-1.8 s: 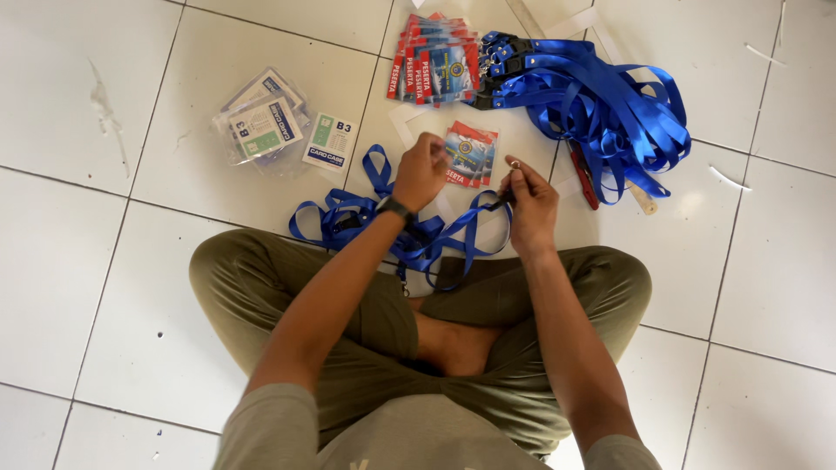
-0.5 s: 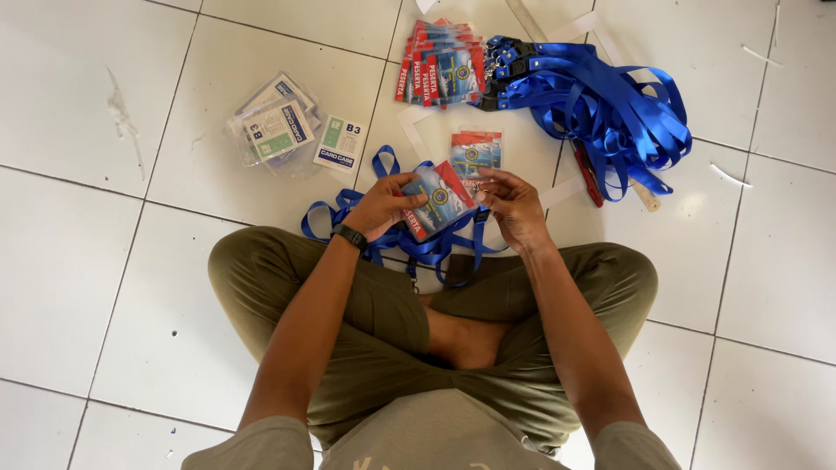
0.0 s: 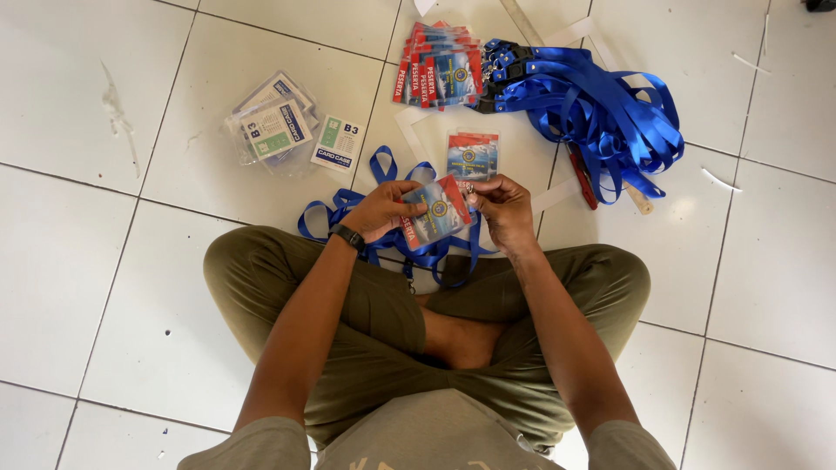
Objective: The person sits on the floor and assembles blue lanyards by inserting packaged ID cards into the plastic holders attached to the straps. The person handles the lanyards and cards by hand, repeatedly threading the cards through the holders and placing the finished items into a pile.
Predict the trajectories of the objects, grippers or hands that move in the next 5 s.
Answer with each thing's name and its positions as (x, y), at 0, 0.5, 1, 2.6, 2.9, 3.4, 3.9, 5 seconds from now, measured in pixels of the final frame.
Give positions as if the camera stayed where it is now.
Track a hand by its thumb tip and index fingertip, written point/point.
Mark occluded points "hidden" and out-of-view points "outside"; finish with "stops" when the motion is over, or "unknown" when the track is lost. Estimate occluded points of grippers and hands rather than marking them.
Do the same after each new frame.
red and blue ID card in plastic holder: (434, 213) (426, 209) (341, 166) hidden outside (272, 85) (451, 79) (442, 79)
blue lanyard with black buckle: (472, 239) (471, 238) (439, 212) hidden (169, 156) (546, 145) (627, 95) (586, 99)
left hand: (427, 206)/(432, 197) (414, 203)/(418, 192) (335, 170)/(337, 149) unknown
right hand: (468, 196)/(475, 184) (466, 211)/(470, 191) (488, 252)/(478, 240) (370, 253)/(361, 205) (261, 253)/(257, 191) (697, 189)/(712, 173) (744, 128)/(754, 120) (503, 179)/(500, 176)

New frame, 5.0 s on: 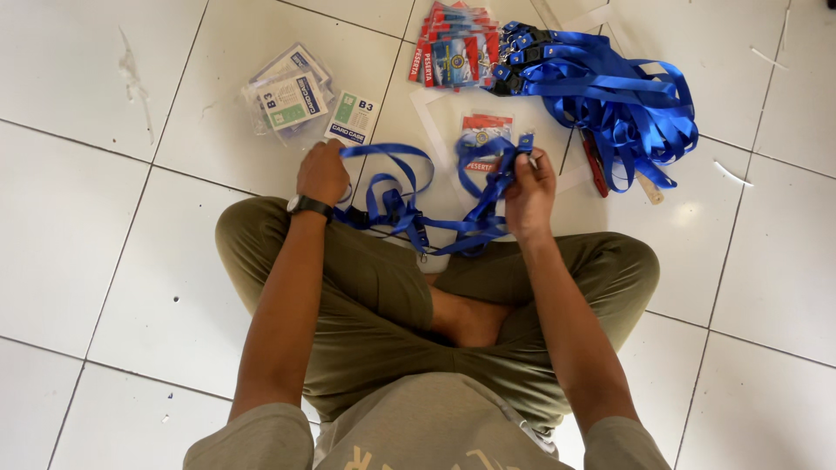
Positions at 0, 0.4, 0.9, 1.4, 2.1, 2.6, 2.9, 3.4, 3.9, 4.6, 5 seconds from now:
red and blue ID card in plastic holder: (485, 137) (485, 137) (485, 137) (495, 142) (467, 151) (451, 185) (441, 216) (312, 169) (106, 162) (17, 210) (240, 147)
blue lanyard with black buckle: (494, 189) (467, 225) (457, 230) (491, 221) (487, 222) (488, 228) (480, 237) (422, 177) (333, 147) (193, 94) (253, 111)
left hand: (337, 165)/(341, 153) (434, 184)/(438, 145) (443, 193)/(450, 188) (497, 131)/(492, 119) (459, 158)/(448, 116) (464, 175)/(469, 150) (447, 198)/(461, 184) (316, 158)/(337, 115) (66, 122)/(73, 84) outside unknown
right hand: (516, 157)/(513, 155) (465, 192)/(459, 176) (460, 203)/(454, 194) (532, 154)/(537, 140) (537, 154)/(547, 157) (515, 170)/(527, 168) (487, 197)/(497, 193) (476, 226)/(470, 221) (515, 223)/(514, 224) (426, 224)/(413, 181) (423, 215)/(417, 203)

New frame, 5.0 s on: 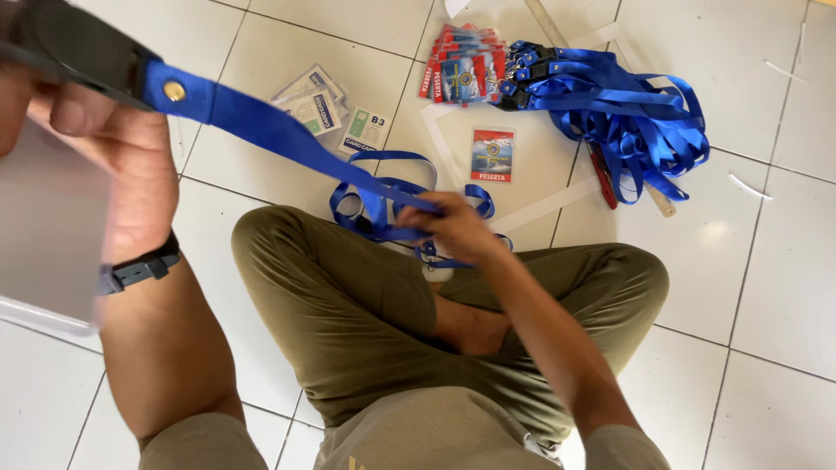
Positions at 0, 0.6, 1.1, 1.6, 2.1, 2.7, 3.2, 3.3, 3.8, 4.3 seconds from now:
red and blue ID card in plastic holder: (253, 163) (434, 114) (466, 84) stops
blue lanyard with black buckle: (268, 131) (651, 147) (616, 81) stops
blue lanyard with black buckle: (477, 204) (477, 204) (477, 204) (447, 223) (448, 248) (502, 193) (538, 179) (538, 179) (553, 199) (522, 207)
right hand: (420, 227)/(414, 216) (808, 152)/(810, 153) (591, 190)/(591, 171) (455, 238)/(458, 228) (466, 230)/(468, 226) (497, 206)/(499, 200) (560, 177)/(551, 168) (563, 175)/(556, 168) (615, 170)/(614, 166) (647, 179)/(648, 171)

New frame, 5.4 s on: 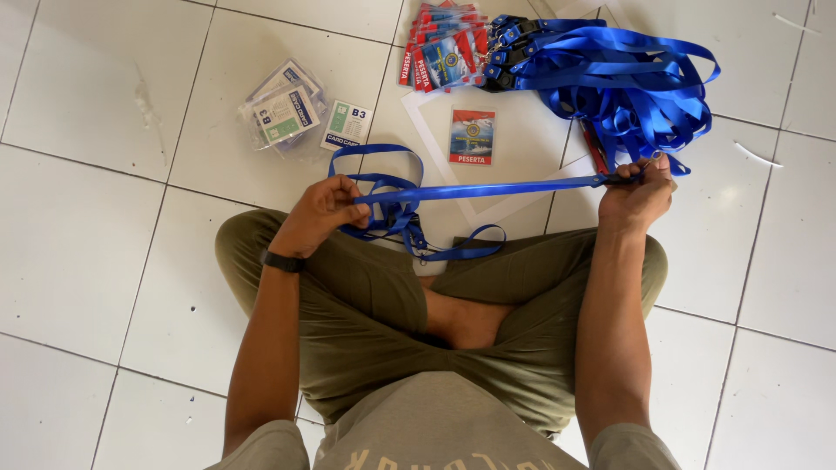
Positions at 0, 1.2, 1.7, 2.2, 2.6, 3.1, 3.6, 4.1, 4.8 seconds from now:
red and blue ID card in plastic holder: (472, 136) (473, 138) (481, 119) (438, 217) (429, 220) (311, 152) (415, 102) (455, 78) (465, 64)
blue lanyard with black buckle: (490, 189) (499, 214) (497, 215) (498, 222) (493, 230) (454, 176) (591, 107) (624, 44) (624, 44)
left hand: (368, 209)/(358, 203) (451, 145)/(458, 100) (470, 120)/(471, 89) (437, 193)/(449, 179) (432, 194)/(444, 183) (312, 145)/(316, 119) (405, 77)/(417, 65) (465, 124)/(463, 124) (458, 81)/(462, 84)
right hand: (654, 167)/(658, 159) (577, 151)/(590, 144) (556, 151)/(567, 150) (480, 196)/(489, 194) (473, 212)/(479, 208) (524, 225)/(521, 215) (706, 106)/(696, 100) (519, 72)/(519, 22) (456, 51)/(468, 18)

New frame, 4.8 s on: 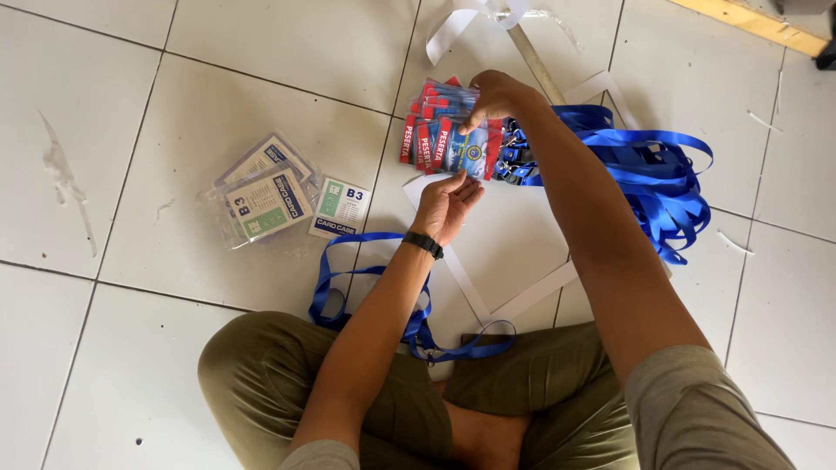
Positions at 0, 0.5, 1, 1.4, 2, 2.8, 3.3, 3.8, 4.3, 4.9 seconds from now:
red and blue ID card in plastic holder: (468, 148) (489, 174) (458, 214) (470, 213) hidden hidden hidden hidden hidden hidden
bunch of blue lanyards with ID cards: (590, 167) (590, 170) (577, 195) (578, 195) (569, 191) (574, 196) (569, 197) (560, 198) (565, 196) (576, 196)
left hand: (464, 171)/(466, 172) (466, 187)/(471, 175) (445, 205)/(431, 157) (450, 201)/(438, 159) (449, 197)/(440, 157) (451, 212)/(442, 174) (455, 216)/(445, 178) (452, 212)/(441, 169) (451, 211)/(443, 172) (474, 184)/(433, 125)
right hand: (460, 135)/(470, 94) (492, 164)/(506, 137) (460, 213)/(477, 178) (500, 194)/(493, 174) (474, 205)/(474, 187) (554, 213)/(558, 183) (532, 198)/(533, 164) (507, 194)/(518, 155) (435, 238)/(479, 163) (513, 173)/(530, 170)

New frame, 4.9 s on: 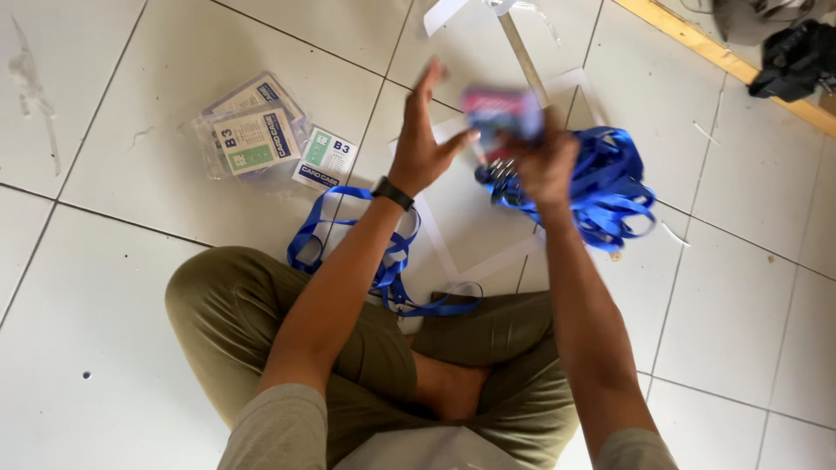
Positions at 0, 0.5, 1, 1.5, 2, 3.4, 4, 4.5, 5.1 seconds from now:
bunch of blue lanyards with ID cards: (555, 170) (672, 51) (734, 159) (826, 320) (623, 326) (831, 187) hidden outside (696, 358)
left hand: (473, 136)/(442, 78) (674, 139)/(658, 82) (526, 305)/(519, 193) (610, 458)/(741, 197) (556, 328)/(558, 286) (693, 364)/(693, 339) (546, 397)/(499, 228) (771, 395)/(788, 296) (519, 381)/(511, 367)
right hand: (504, 138)/(520, 135) outside unknown

